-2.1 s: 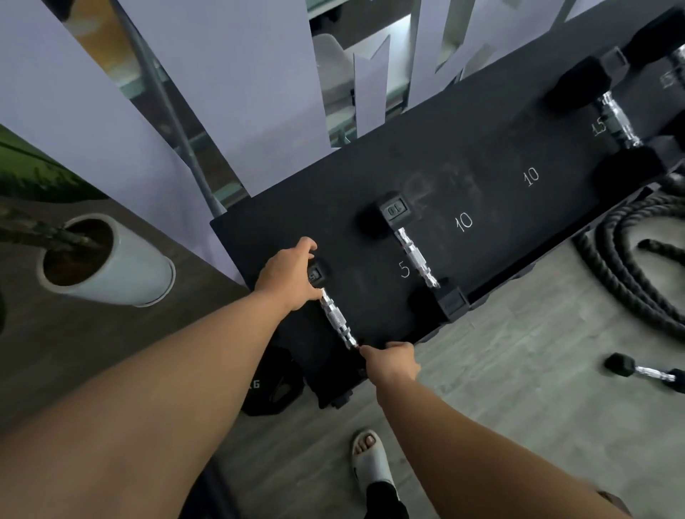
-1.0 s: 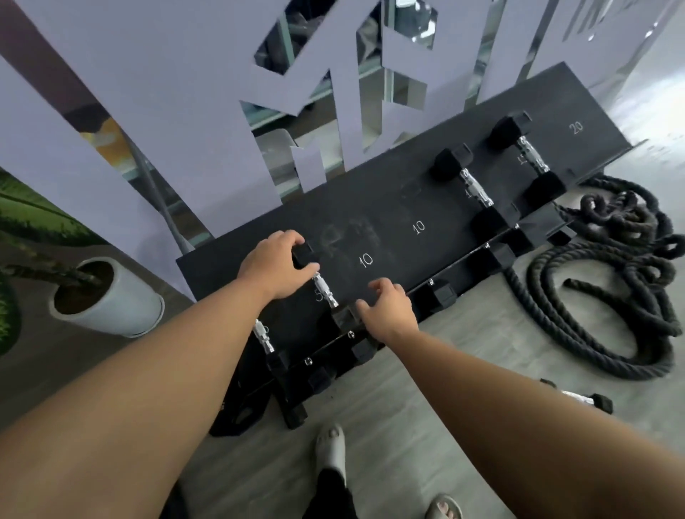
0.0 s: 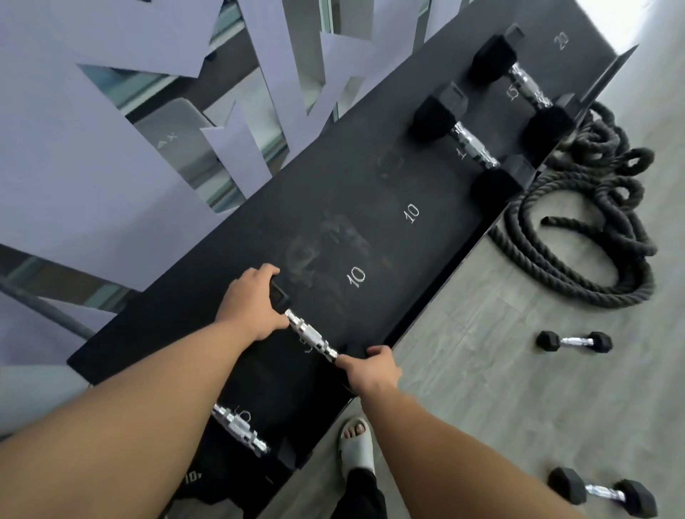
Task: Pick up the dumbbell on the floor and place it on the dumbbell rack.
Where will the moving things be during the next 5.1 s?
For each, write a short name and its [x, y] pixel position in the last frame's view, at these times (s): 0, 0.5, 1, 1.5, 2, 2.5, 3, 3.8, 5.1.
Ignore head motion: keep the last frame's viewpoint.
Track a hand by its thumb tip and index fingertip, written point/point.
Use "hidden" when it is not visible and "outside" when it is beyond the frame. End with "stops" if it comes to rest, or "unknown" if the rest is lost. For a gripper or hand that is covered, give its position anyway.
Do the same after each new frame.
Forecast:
medium black hex dumbbell: [311, 335] [364, 280] [410, 219] [420, 213] stops
medium black hex dumbbell: [603, 492] [603, 492] [603, 492] [603, 492] [603, 492] [603, 492] [603, 492] [603, 492] [601, 474]
left hand: [288, 322]/[278, 273] [351, 259]/[326, 211] [404, 193]/[380, 159] [408, 188]/[390, 155] [479, 172]/[445, 160] outside/[634, 265] outside outside [585, 463]/[555, 442]
right hand: [334, 354]/[366, 351] [394, 290]/[414, 291] [441, 222]/[457, 226] [458, 221]/[469, 221] [546, 196]/[549, 185] outside outside outside [624, 475]/[631, 469]

